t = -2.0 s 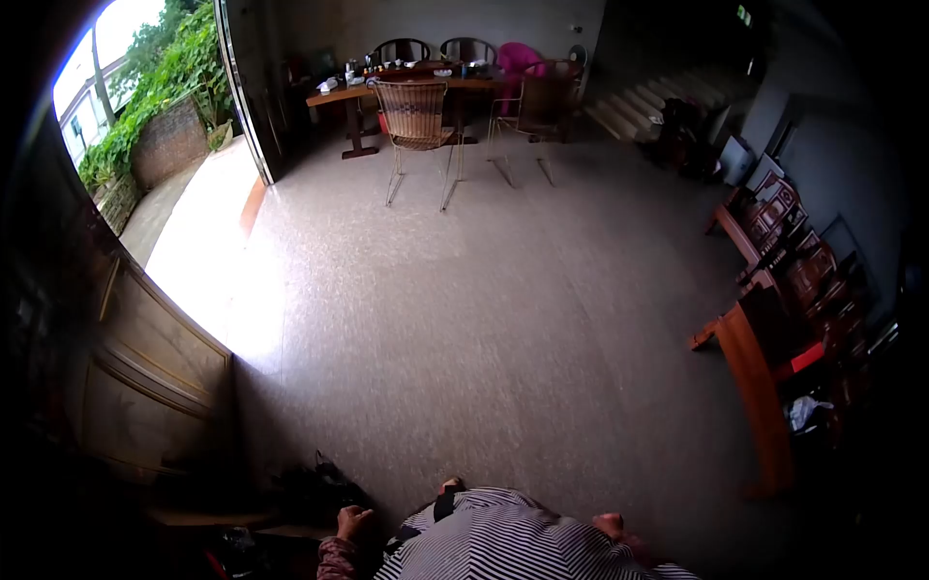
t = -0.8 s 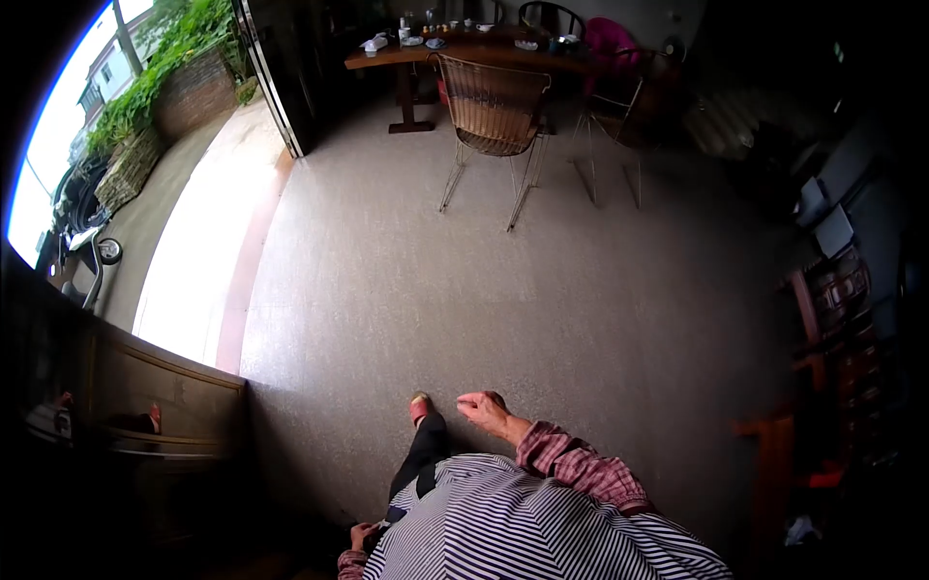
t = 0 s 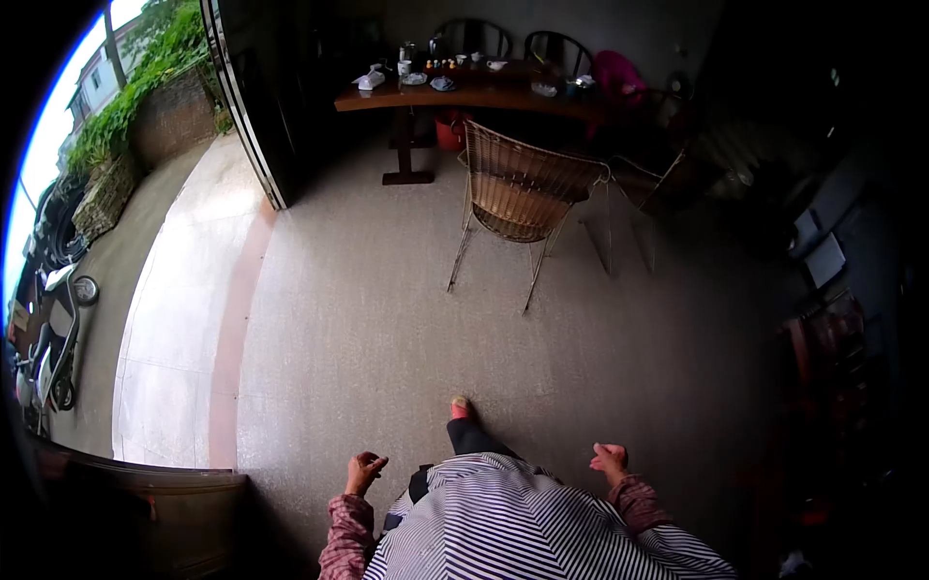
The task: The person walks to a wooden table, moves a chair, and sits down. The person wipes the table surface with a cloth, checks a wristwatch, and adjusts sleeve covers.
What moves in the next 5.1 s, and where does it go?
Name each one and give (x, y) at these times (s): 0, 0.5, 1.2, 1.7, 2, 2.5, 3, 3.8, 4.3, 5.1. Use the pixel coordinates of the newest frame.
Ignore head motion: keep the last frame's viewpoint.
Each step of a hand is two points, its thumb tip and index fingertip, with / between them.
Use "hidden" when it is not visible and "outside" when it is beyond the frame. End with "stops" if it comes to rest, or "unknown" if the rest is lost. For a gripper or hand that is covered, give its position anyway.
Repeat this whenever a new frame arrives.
wicker armchair with metal legs: (523, 197) (523, 197) (513, 203) (521, 220) (541, 230) (541, 261) (549, 279) stops
left hand: (384, 462)/(380, 466) (367, 455)/(363, 460) (308, 268)/(307, 278) (312, 294)/(308, 302) (314, 230)/(312, 240) (349, 194)/(345, 199) (412, 116)/(409, 112) (446, 97)/(448, 88) (471, 101)/(467, 92) (472, 102)/(466, 92)
right hand: (597, 435)/(595, 441) (550, 173)/(545, 186) (569, 171)/(573, 178) (583, 174)/(584, 182) (608, 201)/(613, 215) (612, 206)/(613, 219) (611, 208)/(611, 215) (547, 141)/(549, 146) (569, 102)/(571, 106) (571, 103)/(572, 100)

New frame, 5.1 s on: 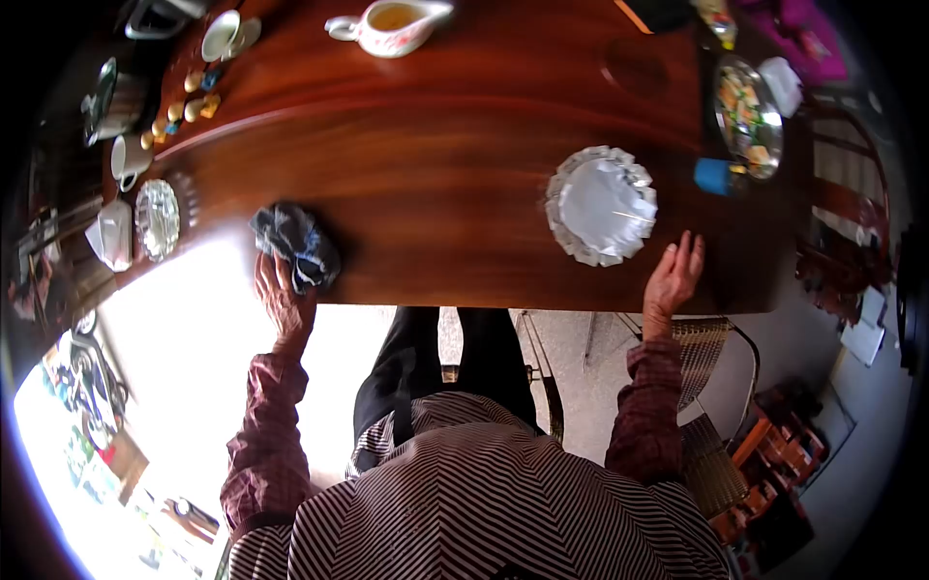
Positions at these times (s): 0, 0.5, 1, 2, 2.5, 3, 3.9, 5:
blue-grey wiping cloth: (296, 245) (296, 245) (296, 245) (296, 245) (296, 245) (343, 221) (480, 209) (669, 273)
left hand: (310, 281)/(279, 246) (319, 280)/(278, 246) (310, 288)/(267, 252) (346, 346)/(322, 339) (361, 352)/(350, 347) (355, 343)/(348, 340) (354, 340)/(346, 336) (407, 551)/(421, 548)
right hand: (672, 245)/(686, 231) (663, 245)/(674, 229) (672, 250)/(680, 231) (611, 329)/(637, 305) (340, 320)/(341, 286) (337, 285)/(324, 250) (477, 256)/(486, 239) (662, 281)/(687, 274)

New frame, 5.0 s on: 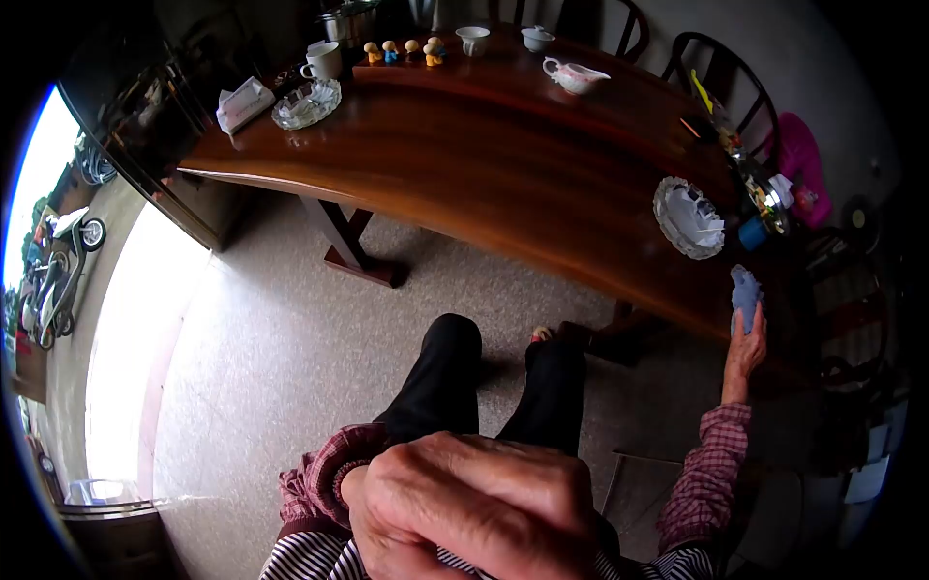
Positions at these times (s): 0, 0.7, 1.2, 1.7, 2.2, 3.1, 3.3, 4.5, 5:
blue-grey wiping cloth: (746, 294) (747, 295) (748, 295) (750, 297) (750, 298) (720, 285) (708, 281) (728, 299) (723, 266)
large glass ashtray with white liner: (688, 217) (688, 217) (688, 217) (688, 217) (688, 217) (688, 217) (693, 218) (531, 161) (420, 135)
left hand: outside/(592, 567) outside (329, 189)/(349, 184) (297, 112)/(293, 111) (280, 96)/(282, 88) (622, 215)/(619, 176) (684, 216)/(669, 185) (501, 141)/(501, 136) (381, 125)/(379, 125)
right hand: (741, 311)/(758, 300) (743, 311)/(760, 301) (744, 311)/(759, 303) (745, 312)/(761, 305) (745, 312)/(761, 304) (707, 303)/(728, 288) (692, 304)/(717, 285) (723, 323)/(745, 305) (717, 280)/(735, 264)

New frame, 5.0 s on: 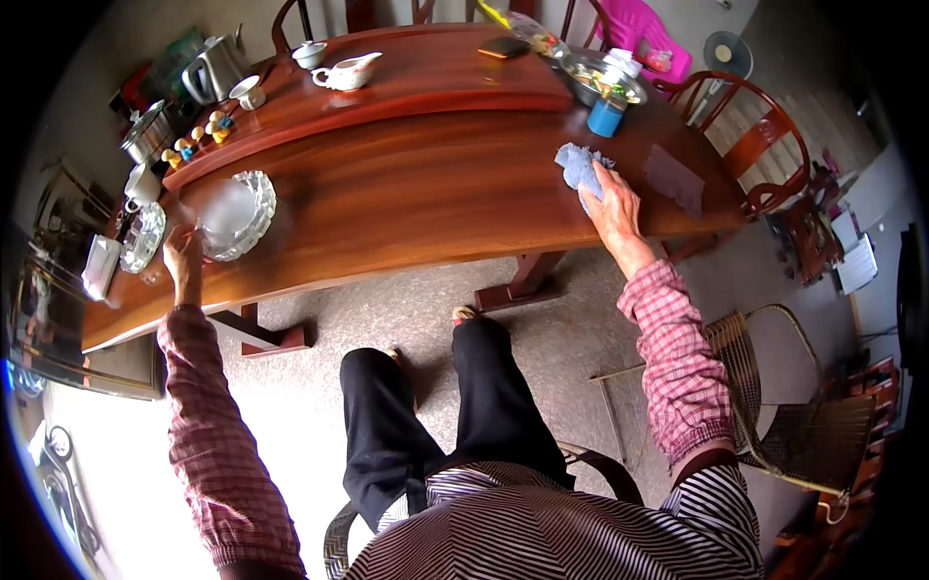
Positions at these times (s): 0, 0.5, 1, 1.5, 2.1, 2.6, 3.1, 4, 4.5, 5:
blue-grey wiping cloth: (584, 170) (426, 140) (398, 218) stops
left hand: (199, 228)/(199, 227) (201, 250)/(193, 250) (206, 266)/(197, 260) (518, 425)/(483, 372) (550, 444)/(515, 379) (569, 451)/(531, 395) (571, 459)/(532, 403) (565, 459)/(533, 407) (565, 457)/(534, 406) (566, 458)/(535, 414)
right hand: (582, 187)/(594, 161) (425, 166)/(427, 136) (400, 139)/(391, 139) (498, 183)/(459, 174) (503, 210)/(473, 192) (510, 227)/(475, 208) (525, 240)/(490, 221) (537, 243)/(493, 219) unknown

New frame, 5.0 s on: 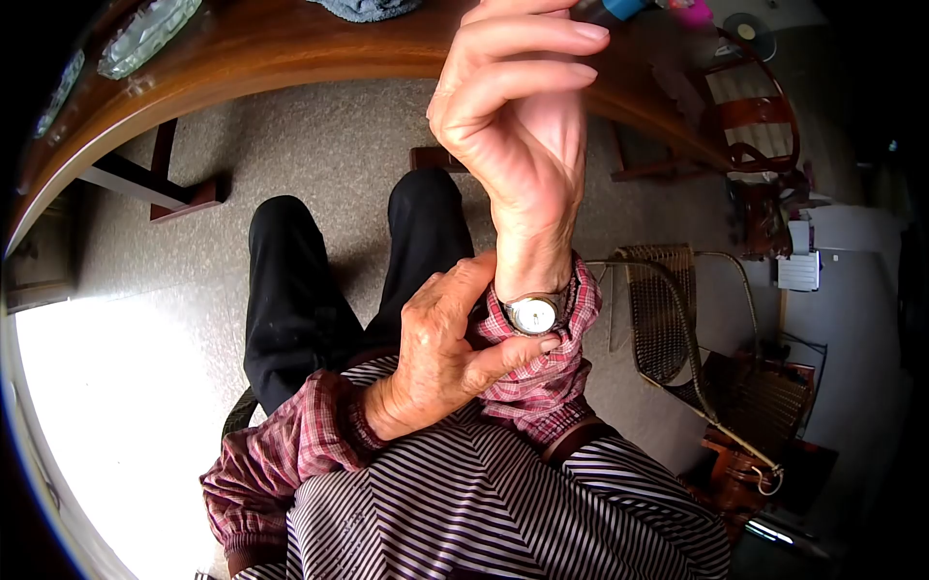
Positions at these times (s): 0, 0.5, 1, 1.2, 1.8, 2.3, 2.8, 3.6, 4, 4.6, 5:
small brown cloth: hidden hidden hidden hidden hidden hidden hidden (671, 78) (675, 67) (662, 25) (669, 28)
left hand: (548, 346)/(509, 273) (537, 345)/(493, 273) (532, 331)/(484, 265) (530, 327)/(482, 264) (530, 322)/(482, 263) (532, 320)/(487, 263) (532, 326)/(499, 245) outside outside outside outside

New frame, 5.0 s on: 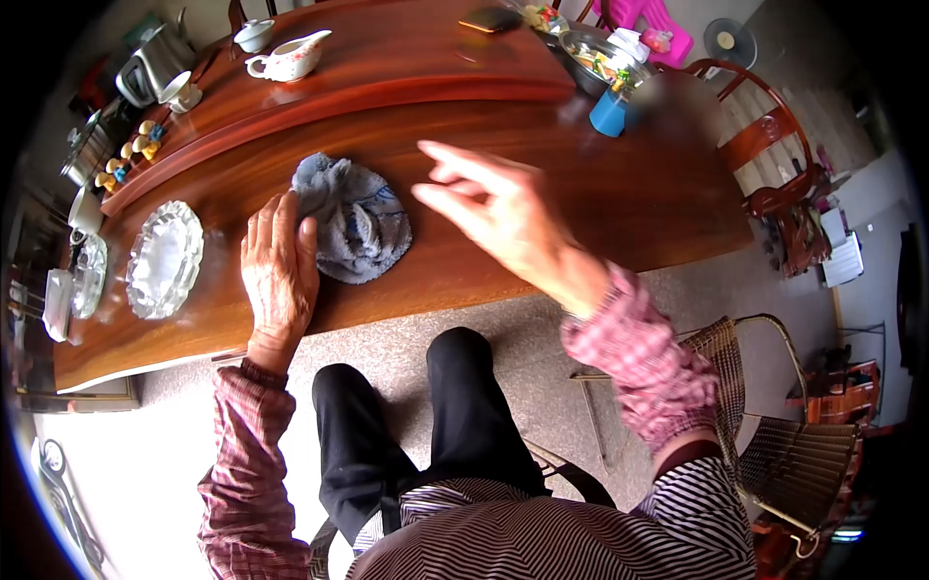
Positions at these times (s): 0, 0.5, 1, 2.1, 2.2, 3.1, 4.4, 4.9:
blue-grey wiping cloth: (351, 219) (341, 241) (618, 213) (698, 237) (655, 233) (417, 142) (681, 246) (374, 255)
large glass ashtray with white liner: (164, 260) (164, 260) (164, 260) (164, 260) (164, 260) (172, 237) (171, 217) (171, 217)
left hand: (312, 223)/(294, 192) (265, 220)/(259, 208) (280, 233)/(271, 222) (293, 256)/(282, 251) (297, 259)/(283, 252) (181, 277)/(120, 277) (185, 278)/(139, 273) (184, 277)/(135, 278)
right hand: (429, 197)/(430, 148) (334, 302)/(328, 249) (630, 249)/(643, 222) (693, 257)/(703, 237) (651, 264)/(665, 240) (390, 177)/(402, 138) (676, 259)/(691, 244) (354, 307)/(351, 260)

